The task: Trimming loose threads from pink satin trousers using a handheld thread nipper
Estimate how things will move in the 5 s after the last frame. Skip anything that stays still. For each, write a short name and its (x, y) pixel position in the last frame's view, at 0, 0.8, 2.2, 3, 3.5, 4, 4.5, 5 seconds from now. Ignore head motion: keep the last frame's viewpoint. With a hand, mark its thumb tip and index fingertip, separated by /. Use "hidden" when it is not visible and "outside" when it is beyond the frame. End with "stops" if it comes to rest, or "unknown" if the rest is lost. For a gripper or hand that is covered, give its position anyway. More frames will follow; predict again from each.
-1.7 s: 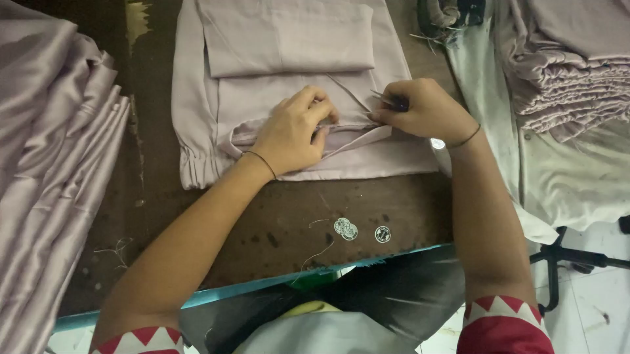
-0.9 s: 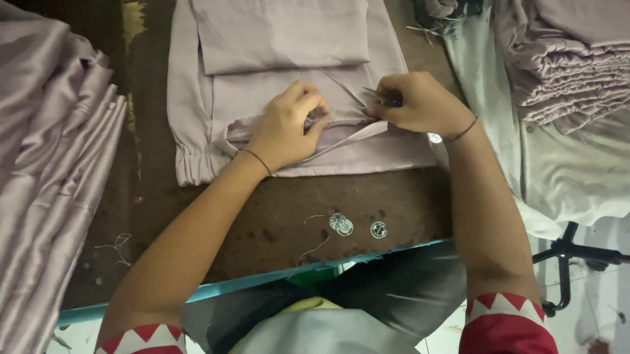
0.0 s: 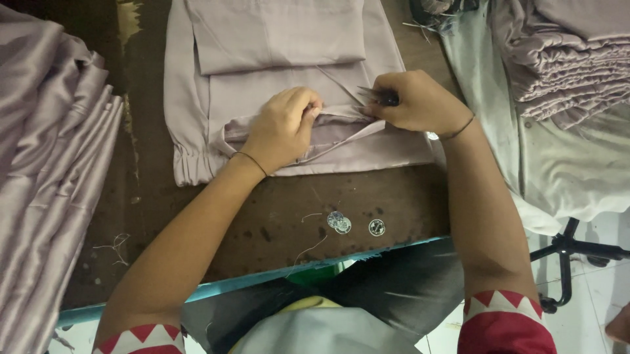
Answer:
pink satin trousers: (290, 79) (285, 72) (278, 87) (279, 102) stops
black thread nipper: (380, 95) (347, 111) (348, 120) (352, 122) (347, 124) (344, 125) stops
left hand: (318, 109)/(318, 110) (307, 120)/(311, 94) (305, 99)/(289, 91) (308, 103)/(291, 100) stops
right hand: (369, 111)/(374, 102) (347, 128)/(338, 104) (328, 122)/(329, 123) (328, 132)/(330, 117) (322, 130)/(327, 125) (321, 134)/(324, 122) (320, 137)/(324, 120) (320, 135)/(321, 115)

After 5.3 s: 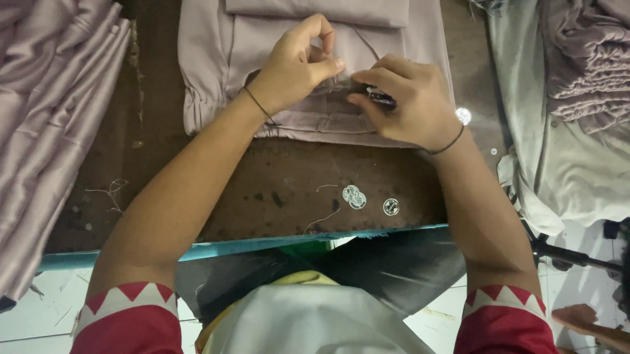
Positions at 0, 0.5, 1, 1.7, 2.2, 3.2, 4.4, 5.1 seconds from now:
pink satin trousers: (317, 51) (317, 52) (318, 50) (317, 47) (309, 36) (311, 18) (307, 33) (308, 27)
black thread nipper: (377, 94) (373, 91) (477, 27) (446, 48) (426, 77) (466, 4) (382, 84) (369, 61)
left hand: (344, 62)/(324, 54) (344, 63)/(324, 55) (343, 64)/(327, 54) (345, 62)/(334, 55) (234, 38)/(233, 30) (195, 6)/outside (254, 73)/(260, 88) (246, 56)/(263, 54)
right hand: (350, 94)/(357, 79) (352, 91)/(359, 83) (453, 5)/(463, 19) (410, 33)/(419, 45) (390, 102)/(417, 102) (438, 4)/outside (374, 84)/(369, 78) (356, 69)/(359, 44)

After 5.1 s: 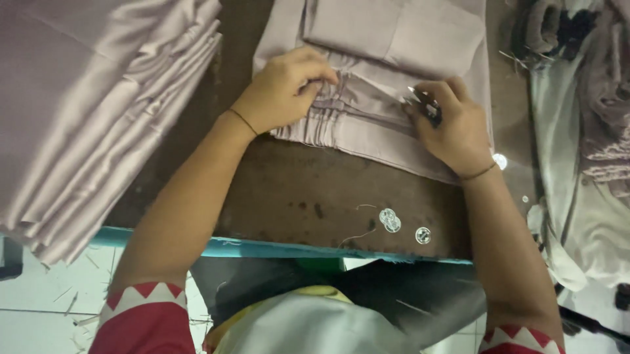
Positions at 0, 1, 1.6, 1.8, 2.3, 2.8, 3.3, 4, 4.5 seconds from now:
pink satin trousers: (379, 69) (386, 51) (384, 67) (385, 67) (386, 65) (385, 66) (390, 71) (392, 73) (392, 49)
black thread nipper: (425, 104) (389, 80) (394, 96) (383, 108) (365, 108) (367, 108) (380, 103) (386, 102) (412, 117)
left hand: (318, 85)/(334, 85) (340, 100)/(342, 96) (334, 85)/(337, 87) (327, 80)/(337, 89) (346, 86)/(342, 85) (343, 85)/(341, 86) (283, 92)/(284, 105) (326, 149)/(335, 138) (345, 78)/(338, 80)
right hand: (412, 109)/(419, 89) (383, 76)/(376, 66) (370, 98)/(377, 78) (362, 114)/(369, 94) (357, 115)/(358, 98) (358, 112)/(358, 98) (367, 113)/(370, 94) (369, 109)/(371, 93) (389, 114)/(407, 81)

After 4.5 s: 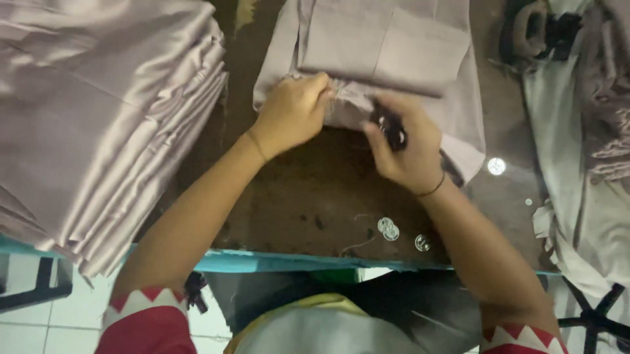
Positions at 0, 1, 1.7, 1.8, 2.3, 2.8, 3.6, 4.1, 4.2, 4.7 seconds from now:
pink satin trousers: (374, 67) (365, 67) (367, 69) (376, 64) (375, 73) (375, 73) (369, 84) stops
black thread nipper: (388, 126) (372, 104) (368, 113) (373, 111) (376, 124) (503, 89) (451, 120) (459, 111) (457, 111) (468, 102)
left hand: (331, 97)/(326, 99) (334, 117)/(333, 103) (321, 81)/(323, 77) (289, 70)/(298, 70) (148, 279)/(153, 279) (277, 203)/(290, 170) (288, 166)/(272, 158) (311, 125)/(311, 129) (314, 125)/(317, 130) (335, 115)/(341, 110)
right hand: (367, 125)/(380, 95) (359, 107)/(363, 89) (352, 118)/(359, 103) (358, 117)/(363, 99) (357, 123)/(358, 97) (476, 64)/(487, 95) (430, 130)/(445, 138) (439, 114)/(447, 124) (438, 116)/(449, 125) (452, 108)/(456, 113)

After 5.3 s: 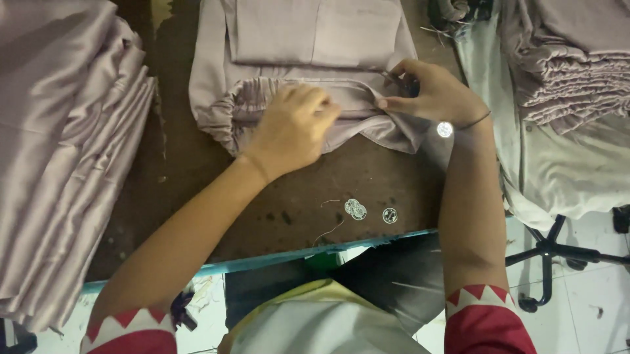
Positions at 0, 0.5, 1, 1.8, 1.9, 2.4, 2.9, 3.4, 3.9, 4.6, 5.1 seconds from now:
pink satin trousers: (310, 63) (308, 63) (309, 62) (312, 60) (312, 61) (310, 64) (312, 63) (309, 59) (312, 54) (308, 51) (312, 41)
black thread nipper: (405, 84) (405, 82) (404, 81) (390, 89) (389, 90) (375, 99) (374, 100) (373, 97) (377, 89) (462, 55) (433, 137)
left hand: (329, 115)/(338, 110) (353, 112)/(350, 110) (351, 116)/(354, 117) (349, 106)/(349, 101) (350, 121)/(348, 105) (346, 113)/(344, 109) (344, 92)/(344, 96) (342, 90)/(342, 91) (336, 78)/(342, 81) (138, 290)/(146, 326) (224, 123)/(205, 103)
right hand: (380, 104)/(388, 86) (382, 104)/(390, 79) (383, 102)/(387, 79) (380, 98)/(369, 81) (378, 97)/(368, 81) (376, 111)/(369, 91) (366, 115)/(362, 95) (367, 114)/(363, 97) (367, 109)/(361, 94) (424, 59)/(445, 55) (415, 141)/(424, 117)

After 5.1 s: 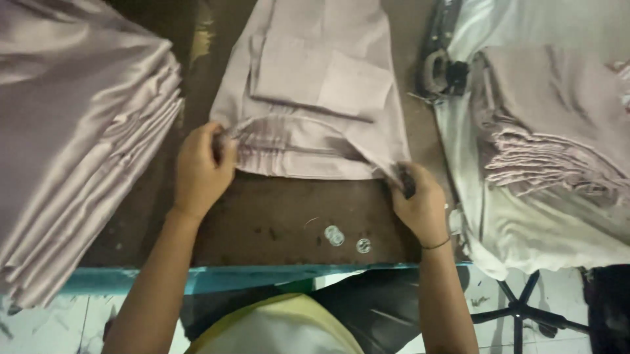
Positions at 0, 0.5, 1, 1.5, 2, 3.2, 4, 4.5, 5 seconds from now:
black thread nipper: (406, 182) (386, 187) (410, 194) (418, 195) (418, 118) (429, 113) stops
left hand: (231, 143)/(219, 125) (209, 174)/(217, 143) (204, 177)/(213, 159) (217, 178)/(225, 161) (228, 100)/(221, 89) (211, 79)/(229, 82) (225, 94)/(228, 83) stops
right hand: (391, 183)/(399, 164) (390, 196)/(386, 174) (402, 200)/(394, 181) (408, 198)/(398, 183) (397, 125)/(406, 128) (410, 121)/(413, 125) (405, 125)/(408, 125) (404, 123)/(410, 127) (407, 126)/(410, 122)

